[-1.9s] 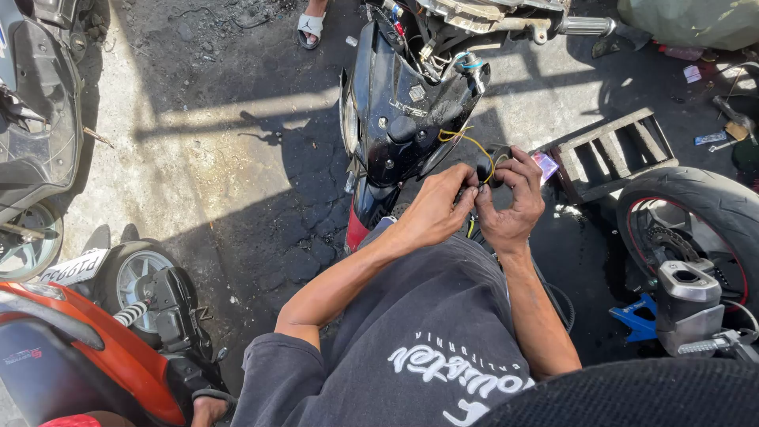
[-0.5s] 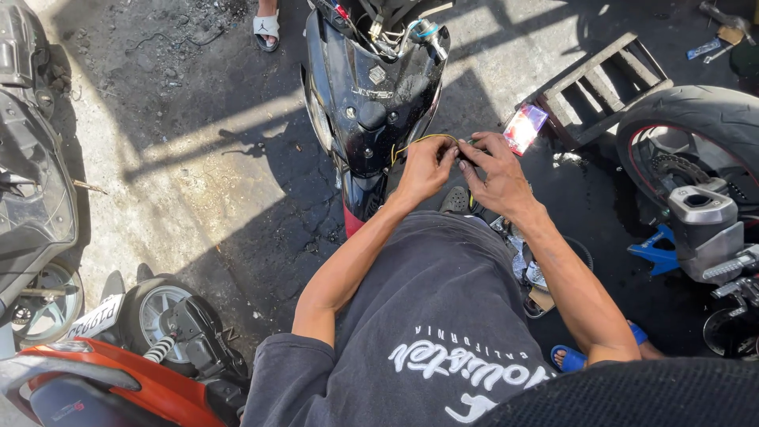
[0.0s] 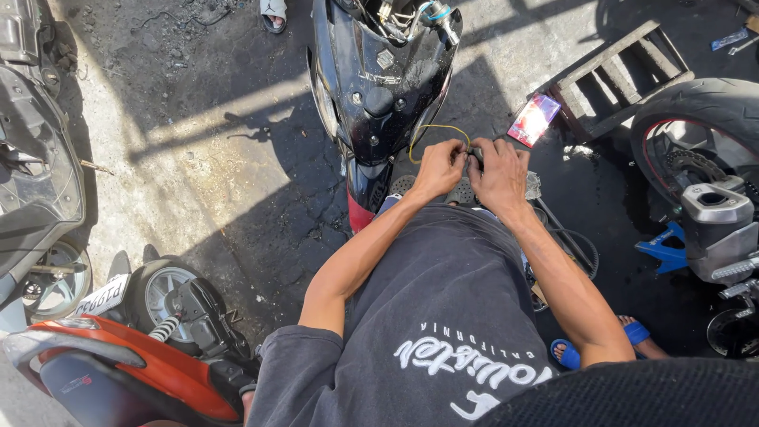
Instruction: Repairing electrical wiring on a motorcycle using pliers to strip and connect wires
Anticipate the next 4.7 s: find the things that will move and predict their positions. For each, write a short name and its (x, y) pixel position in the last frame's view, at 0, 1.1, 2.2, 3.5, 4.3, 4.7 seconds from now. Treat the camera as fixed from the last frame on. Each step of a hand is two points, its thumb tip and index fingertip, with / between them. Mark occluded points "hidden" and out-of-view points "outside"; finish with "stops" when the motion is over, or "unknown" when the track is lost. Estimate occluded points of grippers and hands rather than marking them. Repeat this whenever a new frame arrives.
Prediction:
yellow wire with small bulb socket: (436, 126) (504, 148) (491, 107) (478, 212) (450, 202) (447, 188)
black electrical tape roll: (477, 154) (499, 187) (519, 182) (516, 205) (472, 169) (464, 162)
left hand: (463, 155)/(467, 153) (495, 156)/(493, 154) (470, 174)/(468, 165) (480, 187)/(480, 176) (433, 201)/(433, 199) (441, 195)/(440, 198)
right hand: (470, 159)/(473, 143) (514, 155)/(500, 167) (494, 171)/(491, 164) (503, 195)/(498, 189) (466, 175)/(463, 169) (474, 184)/(483, 174)

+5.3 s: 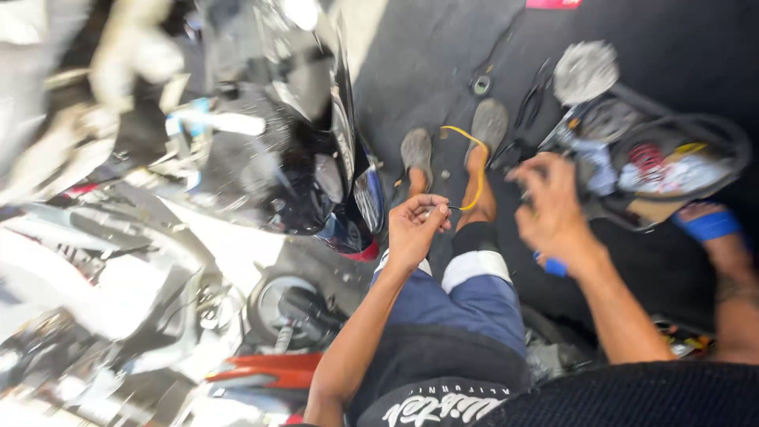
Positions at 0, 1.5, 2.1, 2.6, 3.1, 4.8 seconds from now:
yellow wire with small bulb socket: (482, 166) outside (218, 411) (240, 406) outside hidden
yellow-handled wire stripper pliers: hidden outside (355, 386) (432, 320) outside hidden
left hand: (445, 207)/(445, 201) outside outside outside outside (242, 329)/(251, 321)
right hand: (531, 211)/(513, 177) outside (337, 387)/(321, 392) (415, 328)/(423, 306) outside (301, 214)/(276, 223)

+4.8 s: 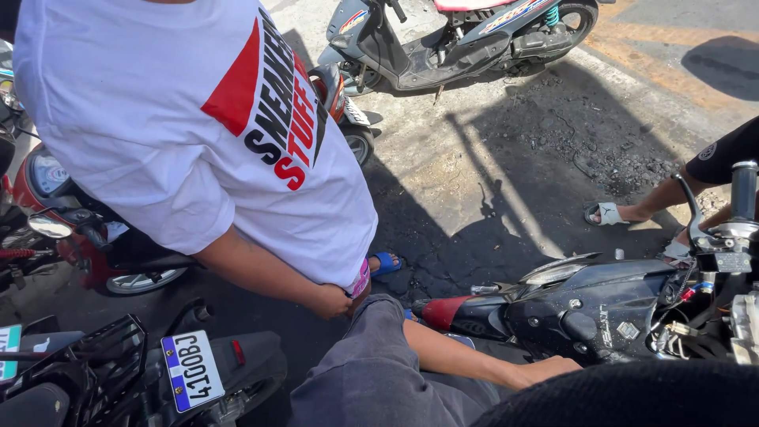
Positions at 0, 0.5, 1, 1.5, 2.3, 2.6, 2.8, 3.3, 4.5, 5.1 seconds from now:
yellow wire with small bulb socket: hidden outside (596, 406) (593, 395) (597, 387) (603, 383) (604, 385) (608, 387) (618, 362) (642, 364)
yellow-handled wire stripper pliers: hidden outside outside (553, 424) (592, 420) (598, 418) (597, 420) (596, 421) outside (601, 405)
left hand: (625, 396)/(618, 394) (582, 404)/(589, 404) (582, 374)/(587, 376) (583, 379)/(598, 392) (580, 386)/(586, 391) (585, 382)/(589, 390) (586, 384)/(589, 393) (591, 389)/(584, 396) (632, 338)/(609, 341) (630, 362)/(619, 375)
right hand: outside/(621, 390) outside outside/(628, 426) (524, 420)/(555, 389) (580, 422)/(615, 394) (588, 423)/(620, 395) (590, 422)/(622, 397) outside/(619, 406) outside (648, 392)/(649, 391)

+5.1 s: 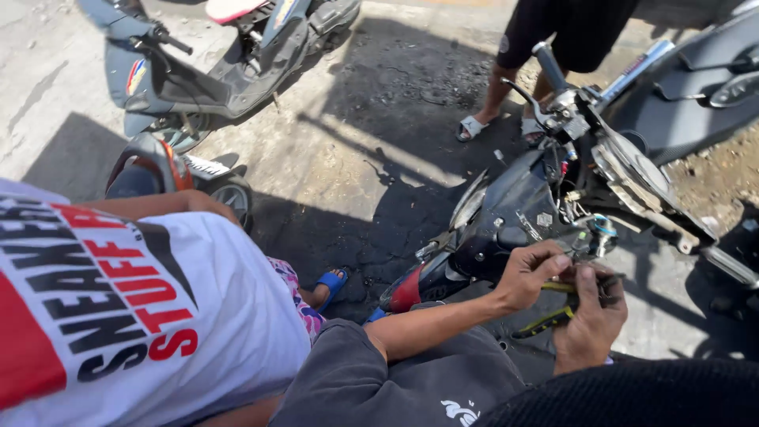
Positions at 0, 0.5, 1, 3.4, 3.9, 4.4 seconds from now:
yellow wire with small bulb socket: (572, 249) (545, 278) (547, 306) hidden hidden hidden
yellow-handled wire stripper pliers: (567, 300) (552, 324) (573, 353) hidden hidden hidden
left hand: (564, 255)/(564, 269) (532, 284)/(539, 294) (532, 304)/(572, 290) (470, 257)/(475, 247) (500, 255)/(499, 244) (539, 310)/(539, 307)
right hand: (588, 267)/(587, 265) (552, 280)/(545, 280) (541, 313)/(545, 323) unknown

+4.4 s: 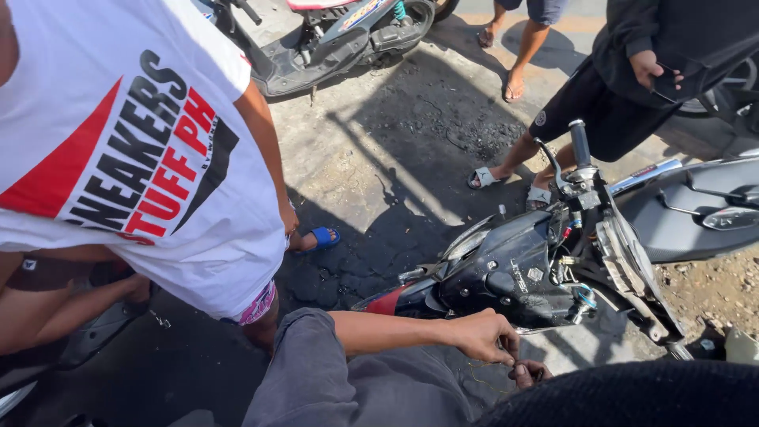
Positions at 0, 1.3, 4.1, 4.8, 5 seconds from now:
yellow-handled wire stripper pliers: hidden (539, 367) hidden (519, 392) (547, 371)
left hand: (513, 363)/(513, 360) (528, 332)/(533, 332) (512, 343)/(509, 344) (508, 353)/(512, 350) (502, 348)/(504, 341)

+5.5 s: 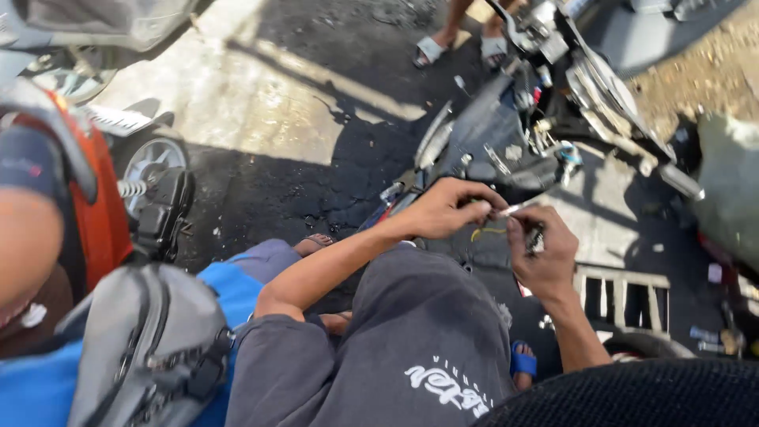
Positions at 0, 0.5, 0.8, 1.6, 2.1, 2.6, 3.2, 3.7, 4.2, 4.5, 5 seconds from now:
yellow wire with small bulb socket: (484, 230) (490, 213) (473, 233) (492, 235) (505, 191) (499, 215) (505, 217) (501, 244) (445, 261) (427, 259) (440, 256)
yellow-handled wire stripper pliers: (534, 237) (523, 237) (518, 255) (528, 258) (531, 187) (531, 221) (526, 234) (504, 269) (507, 307) (480, 311) (479, 303)
left hand: (490, 208)/(504, 208) (490, 214)/(496, 210) (492, 210)/(506, 199) (505, 216)/(513, 218) (507, 170)/(509, 171) (505, 206)/(507, 199) (499, 218)/(501, 215) (492, 244)/(487, 245) (450, 269)/(442, 269) (423, 257)/(419, 259) (435, 251)/(434, 255)
right hand: (512, 218)/(515, 216) (506, 214)/(506, 212) (508, 209)/(509, 217) (518, 224)/(515, 227) (523, 167)/(525, 165) (518, 203)/(519, 202) (509, 224)/(512, 218) (500, 251)/(503, 250) (499, 295)/(510, 297) (465, 295)/(480, 290) (460, 278)/(458, 280)

